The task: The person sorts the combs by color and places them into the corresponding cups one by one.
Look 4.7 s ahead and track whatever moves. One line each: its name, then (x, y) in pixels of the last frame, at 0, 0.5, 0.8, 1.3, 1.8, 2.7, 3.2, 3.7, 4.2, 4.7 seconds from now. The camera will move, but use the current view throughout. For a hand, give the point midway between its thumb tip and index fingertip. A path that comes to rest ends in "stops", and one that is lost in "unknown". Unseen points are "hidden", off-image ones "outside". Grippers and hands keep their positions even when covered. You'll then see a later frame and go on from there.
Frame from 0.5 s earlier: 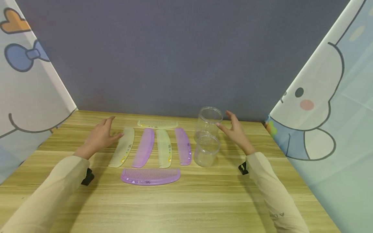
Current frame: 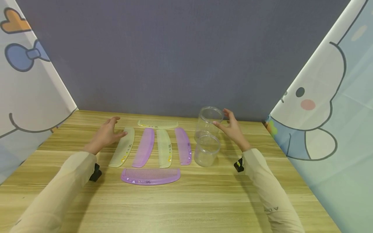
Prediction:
pale yellow comb: (122, 148) (122, 148) (123, 148) (123, 148) (123, 148) (124, 146) (124, 144) (126, 137) (134, 130) (147, 121)
left hand: (118, 126) (121, 131) (123, 132) (125, 134) (125, 134) (127, 133) (125, 128) (126, 119) (132, 114) (144, 105)

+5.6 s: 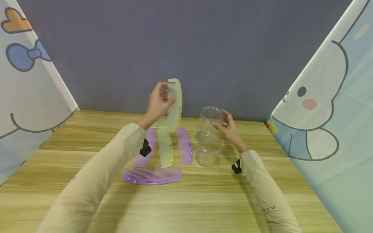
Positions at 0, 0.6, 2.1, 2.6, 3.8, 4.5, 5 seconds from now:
pale yellow comb: (175, 106) (191, 91) (209, 103) (208, 109) (207, 117) stops
left hand: (171, 91) (186, 77) (204, 89) (205, 96) (209, 100) (209, 102) (205, 101)

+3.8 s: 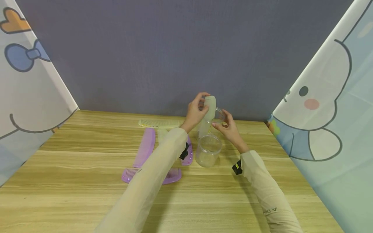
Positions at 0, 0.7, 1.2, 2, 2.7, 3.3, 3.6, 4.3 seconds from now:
left hand: (210, 100) (209, 102) (206, 101) (204, 102) (184, 111) (170, 125) (166, 130) (164, 134)

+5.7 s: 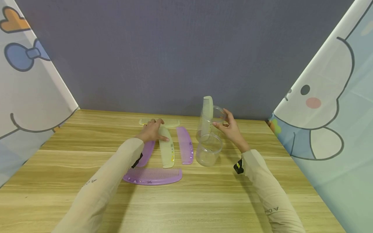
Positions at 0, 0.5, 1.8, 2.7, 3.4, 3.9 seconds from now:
pale yellow comb: (167, 146) (167, 144) (168, 132) (177, 109) (188, 89) (201, 85)
left hand: (164, 132) (165, 128) (167, 112) (174, 89) (182, 69) (193, 64)

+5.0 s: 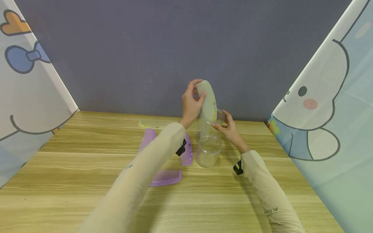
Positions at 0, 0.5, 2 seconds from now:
pale yellow comb: (209, 104) (209, 111) (209, 118)
left hand: (204, 85) (206, 94) (208, 105)

